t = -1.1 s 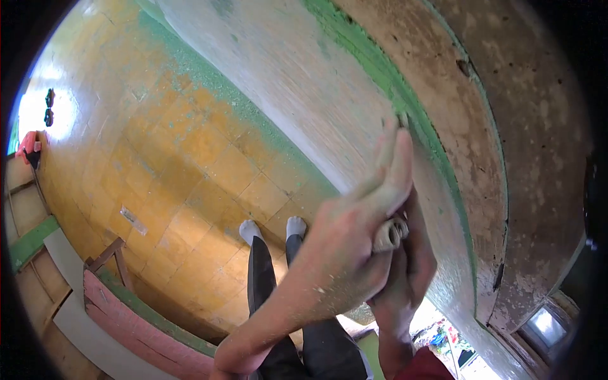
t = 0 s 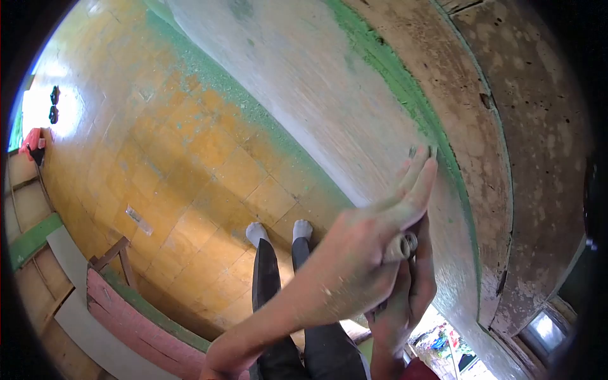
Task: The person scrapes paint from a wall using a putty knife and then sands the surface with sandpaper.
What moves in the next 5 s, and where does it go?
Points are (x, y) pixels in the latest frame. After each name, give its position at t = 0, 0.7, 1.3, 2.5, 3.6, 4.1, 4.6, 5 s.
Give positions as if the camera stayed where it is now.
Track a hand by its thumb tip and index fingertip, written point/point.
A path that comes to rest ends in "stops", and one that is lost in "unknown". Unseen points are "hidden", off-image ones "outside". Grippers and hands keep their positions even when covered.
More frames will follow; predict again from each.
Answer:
putty knife with black and yellow handle: (414, 236) (416, 207) (411, 218) (404, 206) (400, 215) (382, 181) (403, 237) (447, 280)
rolled sandpaper: (400, 247) (404, 223) (391, 214) (391, 223) (376, 208) (353, 171) (369, 255) (440, 294)
left hand: (385, 247)/(435, 157) (389, 228)/(417, 118) (366, 217)/(420, 115) (356, 215)/(394, 96) (358, 210)/(412, 86) (327, 181)/(371, 65) (368, 247)/(391, 169) (427, 281)/(465, 222)
right hand: (405, 258)/(419, 208) (402, 237)/(407, 180) (403, 229)/(413, 171) (397, 217)/(394, 168) (398, 213)/(404, 149) (375, 181)/(376, 131) (412, 257)/(396, 216) (464, 289)/(449, 242)

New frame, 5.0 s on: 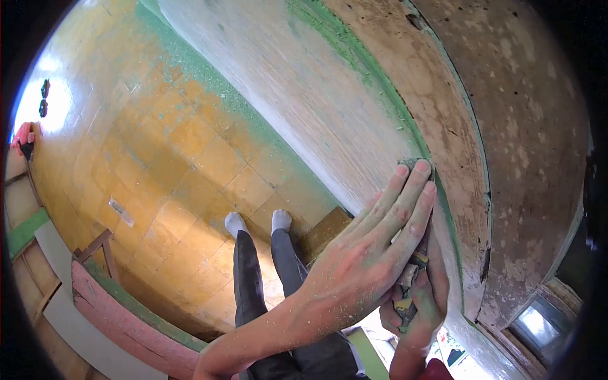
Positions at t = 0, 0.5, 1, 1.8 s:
putty knife with black and yellow handle: (416, 256) (422, 260) (398, 223) (324, 137)
rolled sandpaper: (409, 273) (410, 277) (383, 238) (290, 128)
left hand: (395, 260)/(431, 186) (394, 256)/(428, 181) (373, 235)/(406, 131) (306, 151)/(314, 46)
right hand: (436, 265)/(420, 217) (438, 266)/(417, 225) (401, 229)/(407, 178) (329, 169)/(331, 107)

